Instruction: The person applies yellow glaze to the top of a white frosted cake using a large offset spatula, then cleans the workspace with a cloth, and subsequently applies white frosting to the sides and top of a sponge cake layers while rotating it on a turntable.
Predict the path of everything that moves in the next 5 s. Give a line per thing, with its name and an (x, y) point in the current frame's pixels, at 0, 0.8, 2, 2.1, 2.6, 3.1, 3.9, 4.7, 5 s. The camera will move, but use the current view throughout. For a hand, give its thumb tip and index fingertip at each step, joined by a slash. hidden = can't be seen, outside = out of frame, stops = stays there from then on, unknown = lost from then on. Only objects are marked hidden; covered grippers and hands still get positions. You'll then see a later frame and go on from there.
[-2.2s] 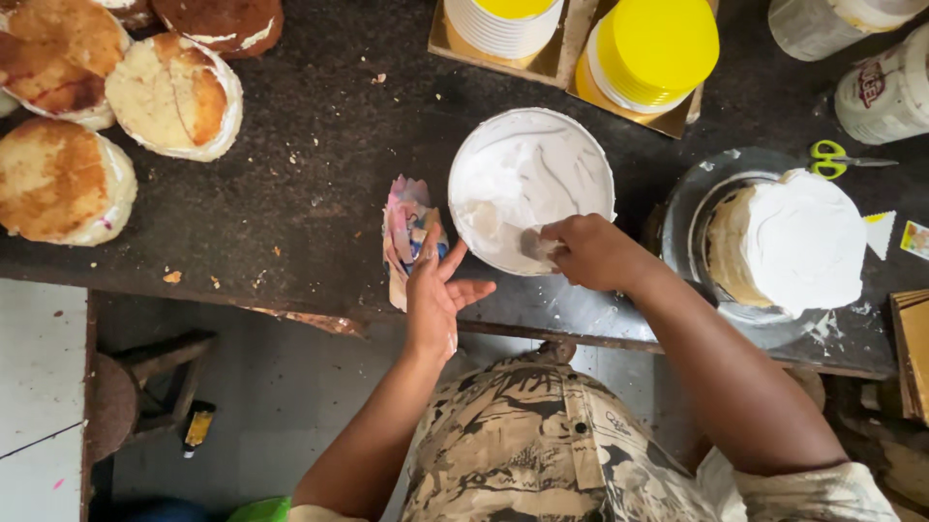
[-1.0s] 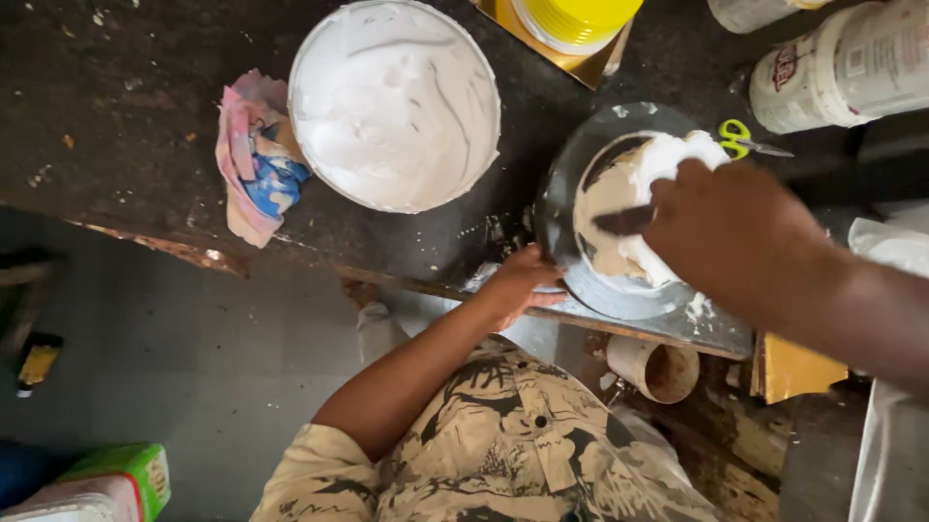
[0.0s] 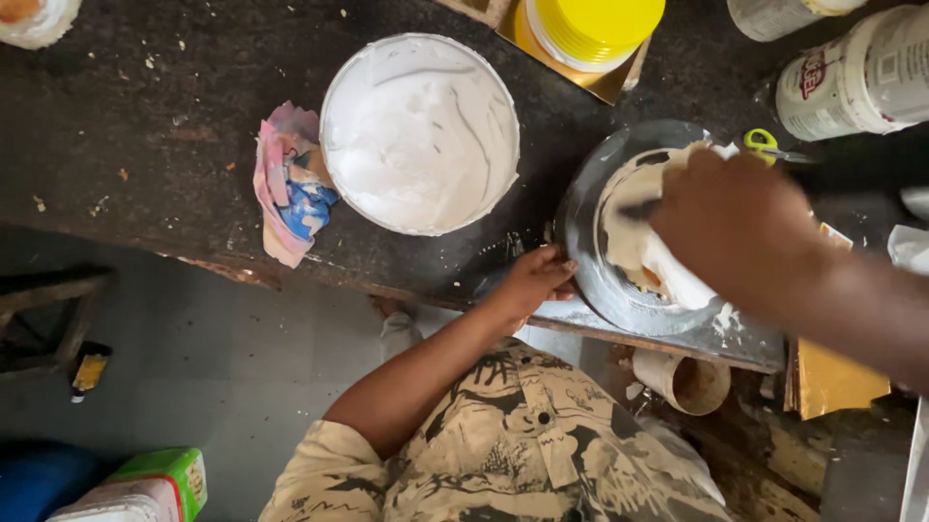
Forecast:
large offset spatula with black handle: (718, 196) (482, 202) (777, 218) (745, 223) (737, 217) (747, 190) (748, 122) (493, 243) (600, 271)
white frosted layer cake: (671, 225) (679, 218) (697, 194) (709, 193) (704, 198) (715, 203) (705, 223) stops
round grey cake turntable: (658, 228) (640, 225) (674, 213) (674, 212) (674, 215) (676, 217) (666, 222) stops
left hand: (573, 266)/(579, 258) (381, 215)/(348, 176) (576, 271)/(576, 249) (578, 262)/(581, 242) (584, 269)/(590, 257) (583, 278)/(587, 266) (564, 286)/(564, 268) (382, 225)/(365, 211) (438, 264)/(436, 246)
right hand: (710, 232)/(712, 218) (457, 201)/(463, 207) (759, 263)/(753, 258) (720, 277)/(712, 270) (717, 274)/(702, 259) (705, 248)/(687, 231) (719, 207)/(710, 188) (464, 231)/(465, 245) (605, 279)/(580, 275)

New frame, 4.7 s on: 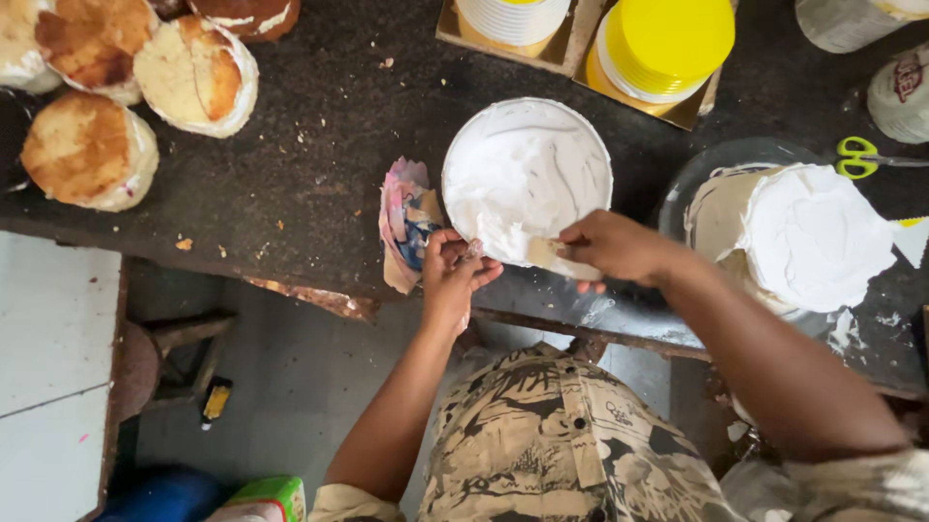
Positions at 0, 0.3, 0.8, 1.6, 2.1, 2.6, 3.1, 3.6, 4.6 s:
large offset spatula with black handle: (585, 262) (698, 284) outside (862, 172) (854, 173) (861, 170) (805, 146) (632, 208) outside
white frosted layer cake: (801, 239) (801, 239) (834, 229) (788, 224) (790, 211) (789, 217) (809, 214) (809, 214) (855, 214)
round grey cake turntable: (752, 236) (752, 236) (780, 234) (779, 229) (770, 225) (770, 228) (767, 234) (767, 234) (796, 224)
left hand: (478, 251)/(462, 239) (528, 286)/(524, 268) (648, 283)/(650, 266) (675, 280)/(679, 260) (675, 284)/(677, 264) (670, 282)/(672, 261) (609, 291)/(605, 277) (496, 234)/(485, 239) (661, 281)/(660, 266)
right hand: (557, 253)/(557, 266) (705, 291)/(676, 289) outside (832, 250)/(798, 226) (831, 252)/(788, 239) (827, 241)/(793, 229) (824, 172)/(828, 161) (602, 213)/(614, 225) outside

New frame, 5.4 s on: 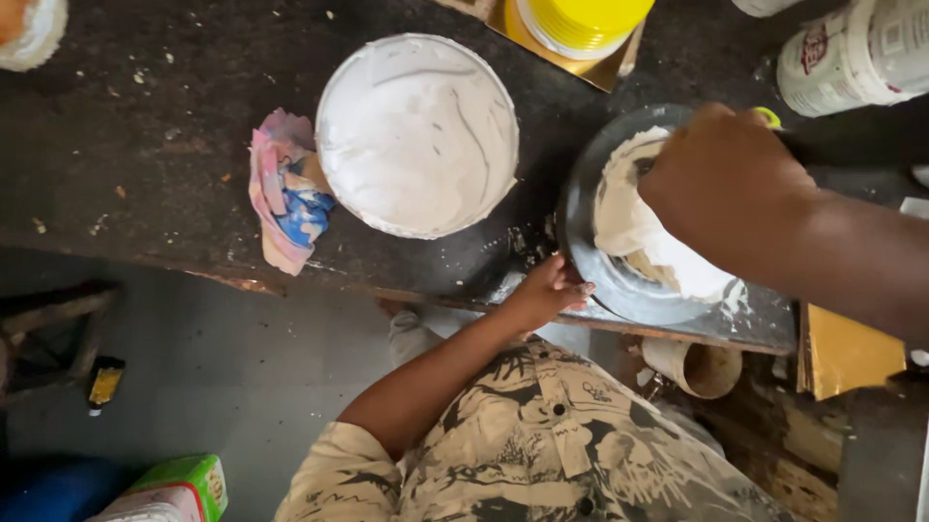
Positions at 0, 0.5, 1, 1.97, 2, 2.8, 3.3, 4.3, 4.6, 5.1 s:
large offset spatula with black handle: (726, 157) (738, 168) (741, 179) (526, 165) (524, 166) (723, 261) (747, 219) (743, 146) (747, 160) (732, 166)
white frosted layer cake: (660, 220) (669, 224) (668, 220) (692, 199) (692, 199) (692, 216) (665, 197) (661, 208) stops
left hand: (587, 286)/(588, 259) (581, 296)/(582, 265) (575, 288)/(578, 258) (385, 227)/(374, 241) (389, 226)/(376, 241) (559, 248)/(563, 239) (564, 278)/(562, 248) (568, 281)/(575, 262) (569, 278)/(575, 260) (570, 279)/(578, 272)
right hand: (723, 205)/(711, 197) (725, 229)/(710, 221) (713, 231)/(679, 204) (489, 189)/(497, 191) (483, 192)/(495, 194) (711, 279)/(719, 271) (737, 265)/(724, 249) (700, 203)/(680, 178) (682, 205)/(662, 185) (673, 216)/(654, 209)

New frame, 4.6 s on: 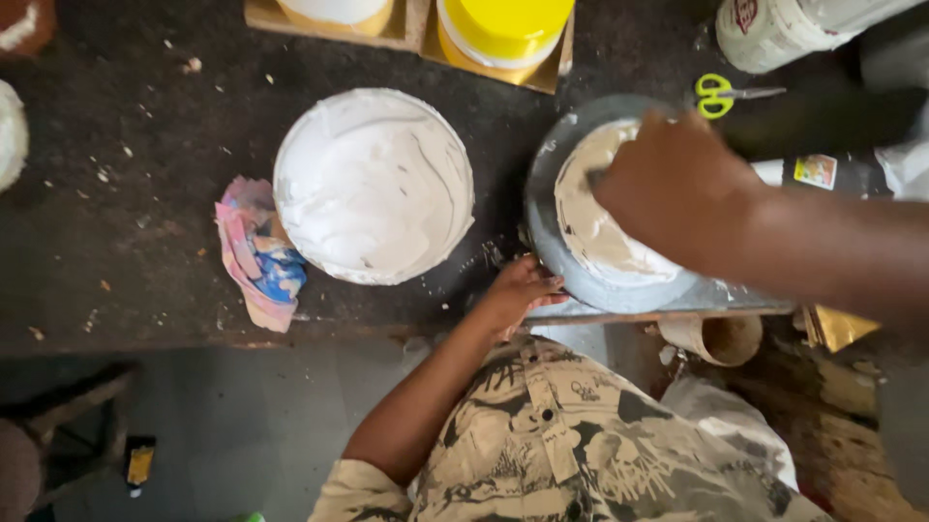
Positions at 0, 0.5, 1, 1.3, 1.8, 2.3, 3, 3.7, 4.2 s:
large offset spatula with black handle: (697, 148) (685, 154) (678, 120) (678, 135) (681, 148) (689, 153) (694, 187) (690, 190) (684, 194)
white frosted layer cake: (629, 207) (627, 203) (628, 207) (626, 205) (640, 205) (640, 202) (638, 200) (641, 184) (640, 185)
left hand: (558, 281)/(562, 261) (560, 281)/(568, 272) (559, 285)/(562, 272) (552, 288)/(555, 275) (551, 282)/(556, 274) (549, 280)/(556, 269) (542, 251)/(552, 255) (479, 217)/(523, 213) (481, 230)/(523, 225)
right hand: (641, 202)/(620, 184) (637, 213)/(619, 208) (620, 199)/(618, 182) (641, 204)/(625, 191) (650, 207)/(637, 200) (665, 218)/(642, 207) (639, 246)/(634, 242) (669, 290)/(643, 250) (654, 266)/(634, 253)

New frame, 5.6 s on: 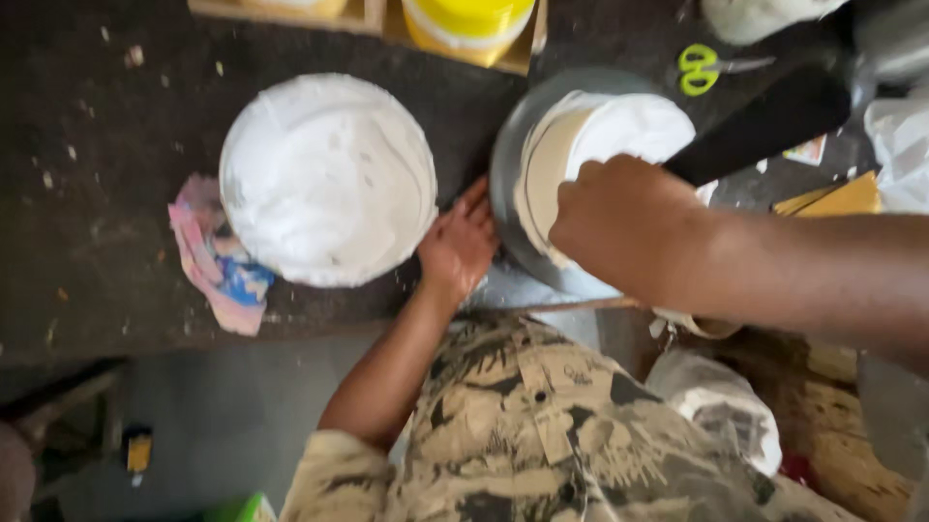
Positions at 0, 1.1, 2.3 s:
large offset spatula with black handle: (656, 178) (803, 266) (721, 245)
white frosted layer cake: (610, 167) (615, 201) (622, 184)
round grey cake turntable: (594, 184) (601, 214) (602, 205)
left hand: (459, 218)/(486, 198) (525, 259)/(513, 240) (478, 262)/(539, 253)
right hand: (633, 263)/(607, 246) (795, 294)/(811, 249) (718, 273)/(713, 265)

